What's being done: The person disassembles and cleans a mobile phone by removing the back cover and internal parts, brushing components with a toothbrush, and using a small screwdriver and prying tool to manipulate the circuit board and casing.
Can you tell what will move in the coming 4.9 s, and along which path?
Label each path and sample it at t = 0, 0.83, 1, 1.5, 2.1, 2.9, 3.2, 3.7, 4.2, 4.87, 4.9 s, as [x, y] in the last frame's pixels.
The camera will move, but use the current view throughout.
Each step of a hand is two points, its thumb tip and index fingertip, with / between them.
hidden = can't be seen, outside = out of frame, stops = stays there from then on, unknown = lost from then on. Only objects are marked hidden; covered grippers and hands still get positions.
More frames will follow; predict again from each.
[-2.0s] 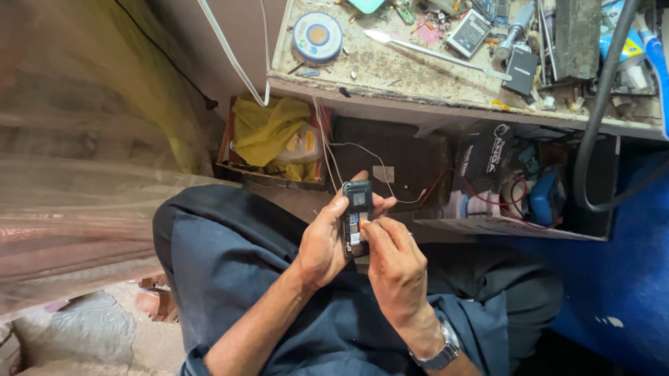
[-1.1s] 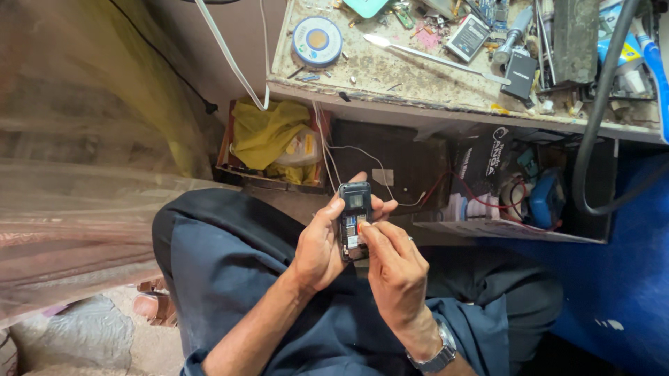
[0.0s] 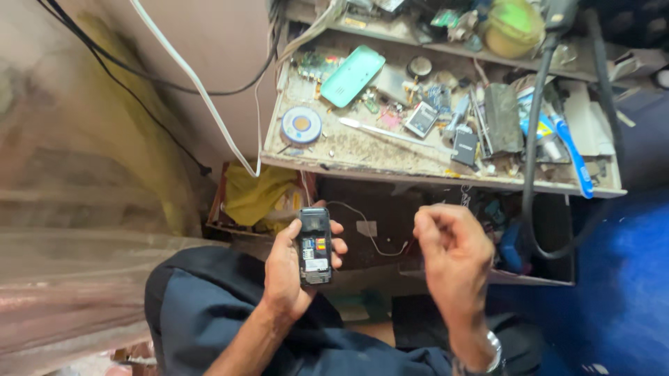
black mobile phone body: [316, 245] [318, 219] [318, 231] [313, 233] [311, 233] [309, 232] [308, 232] [311, 234] [318, 235] stops
mint green phone back cover: [352, 76] [369, 55] [376, 72] [380, 134] [380, 134] [378, 131] [378, 131] [378, 130] [384, 138] stops
left hand: [295, 220]/[324, 203] [287, 198]/[329, 197] [286, 208]/[325, 194] [287, 215]/[312, 187] [283, 213]/[307, 185] [284, 213]/[316, 209] [283, 213]/[315, 207] [289, 215]/[315, 209] [297, 215]/[326, 211] [300, 218]/[319, 193] [301, 218]/[320, 193]
right hand: [419, 220]/[423, 217] [379, 76]/[376, 81] [376, 91]/[378, 98] [374, 153]/[379, 155] [374, 157]/[371, 156] [374, 155]/[360, 144] [375, 156]/[360, 143] [388, 146]/[375, 130] [403, 135]/[402, 130] [405, 129]/[412, 128] [408, 133]/[415, 132]

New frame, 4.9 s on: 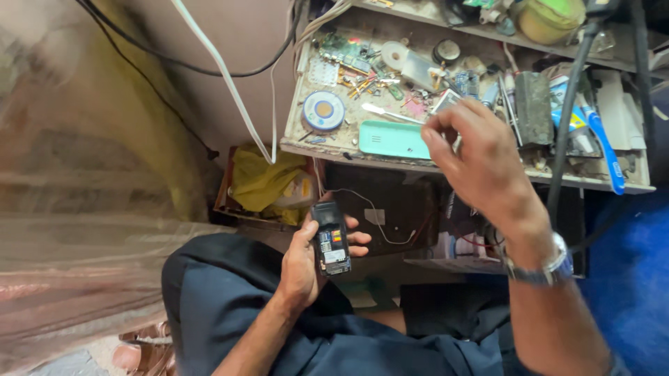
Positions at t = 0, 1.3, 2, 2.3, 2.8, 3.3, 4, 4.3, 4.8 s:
black mobile phone body: [331, 238] [352, 257] [351, 255] [351, 255] [351, 254] [350, 244] stops
small grey screwdriver: [485, 102] [485, 102] [485, 102] [483, 120] [541, 77] [445, 195] [391, 236] stops
left hand: [312, 221]/[330, 194] [353, 251]/[359, 216] [348, 240]/[361, 209] [348, 238]/[360, 210] [348, 237]/[360, 208] [347, 227]/[358, 200] [347, 232]/[358, 202] stops
right hand: [426, 136]/[433, 136] [358, 234]/[359, 229] [515, 125]/[513, 115] [504, 113]/[475, 113] [528, 77]/[550, 69] [473, 215]/[460, 193] [384, 241]/[391, 226] stops

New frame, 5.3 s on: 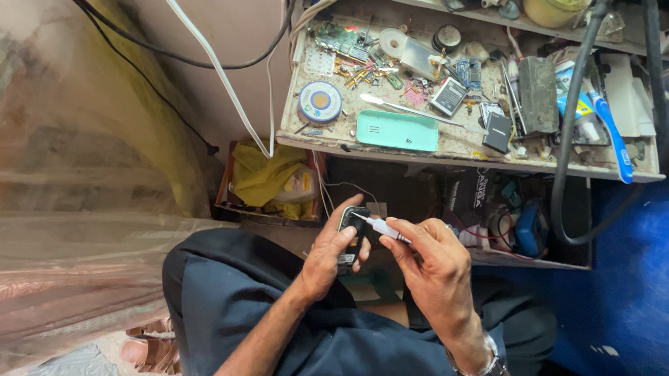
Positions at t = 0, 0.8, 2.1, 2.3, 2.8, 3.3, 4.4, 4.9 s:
black mobile phone body: [351, 236] [352, 235] [352, 230] [353, 230] [354, 227] [356, 225] [348, 222] [343, 225]
small grey screwdriver: [390, 230] [391, 231] [389, 239] [389, 238] [382, 233] [383, 233] [398, 216] [429, 131]
right hand: [385, 240]/[392, 219] [386, 239]/[395, 221] [382, 236]/[382, 226] [386, 231]/[382, 224] [380, 234]/[379, 223] [380, 228]/[376, 225] [390, 224]/[387, 215] [407, 137]/[421, 135]

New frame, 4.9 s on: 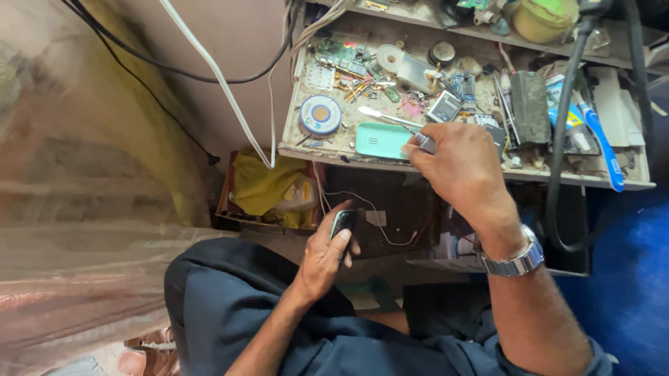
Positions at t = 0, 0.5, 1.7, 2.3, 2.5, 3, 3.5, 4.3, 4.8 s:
black mobile phone body: [343, 233] [341, 238] [333, 245] [337, 246] [335, 247] [329, 246] [327, 249] [328, 259] [325, 260]
small grey screwdriver: [424, 141] [435, 113] [384, 220] [384, 225] [385, 224] [384, 229] [378, 238] [362, 249] [369, 247]
left hand: [347, 231]/[350, 202] [342, 230]/[348, 203] [321, 227]/[346, 203] [331, 230]/[351, 203] [326, 231]/[350, 204] [321, 231]/[339, 197] [320, 237]/[341, 203] [337, 228]/[344, 222] [307, 217]/[334, 224]
right hand: [404, 148]/[417, 145] [417, 123]/[423, 128] [360, 221]/[352, 220] [357, 223]/[356, 217] [356, 224]/[354, 215] [375, 235]/[376, 206] [365, 239]/[371, 222] [352, 252]/[354, 239] [355, 250]/[360, 233]

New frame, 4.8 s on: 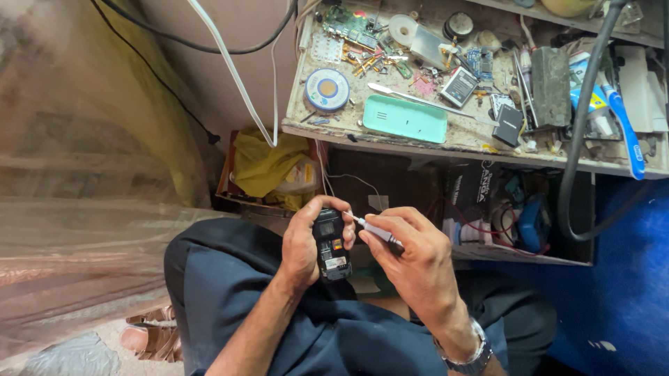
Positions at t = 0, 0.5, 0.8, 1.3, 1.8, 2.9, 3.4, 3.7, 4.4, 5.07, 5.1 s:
left hand: [315, 200]/[342, 208] [317, 202]/[345, 211] [320, 203]/[347, 210] [319, 204]/[339, 188] [339, 212]/[349, 213] [345, 216]/[354, 216] [339, 210]/[352, 214] [342, 213]/[353, 214] [307, 198]/[351, 193] [324, 220]/[349, 194] [324, 222]/[347, 192]
right hand: [365, 235]/[371, 218] [363, 236]/[368, 217] [362, 237]/[366, 221] [361, 237]/[367, 221] [364, 238]/[368, 222] [373, 237]/[381, 222] [376, 235]/[384, 224] [373, 234]/[381, 221] [370, 235]/[372, 220] stops

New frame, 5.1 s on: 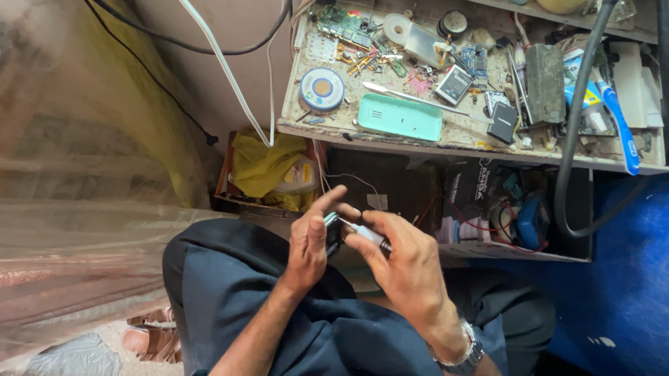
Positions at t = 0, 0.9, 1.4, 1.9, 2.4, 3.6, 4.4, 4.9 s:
black mobile phone body: [331, 235] [327, 234] [330, 231] [332, 231] [331, 231] [350, 225] [339, 220] [337, 219]
small grey screwdriver: [369, 235] [363, 241] [357, 234] [359, 235] [355, 233] [451, 157] [381, 42] [387, 21]
left hand: [318, 220]/[341, 190] [317, 232]/[323, 182] [321, 227]/[326, 183] [322, 229]/[328, 184] [322, 225]/[325, 186] [356, 221]/[367, 216] [349, 216]/[355, 206] [348, 215]/[355, 209]
right hand: [352, 239]/[367, 217] [350, 247]/[359, 227] [354, 234]/[351, 229] [362, 228]/[355, 234] [352, 234]/[349, 235] [434, 157]/[451, 124] [361, 52]/[365, 45] [370, 39]/[370, 37]

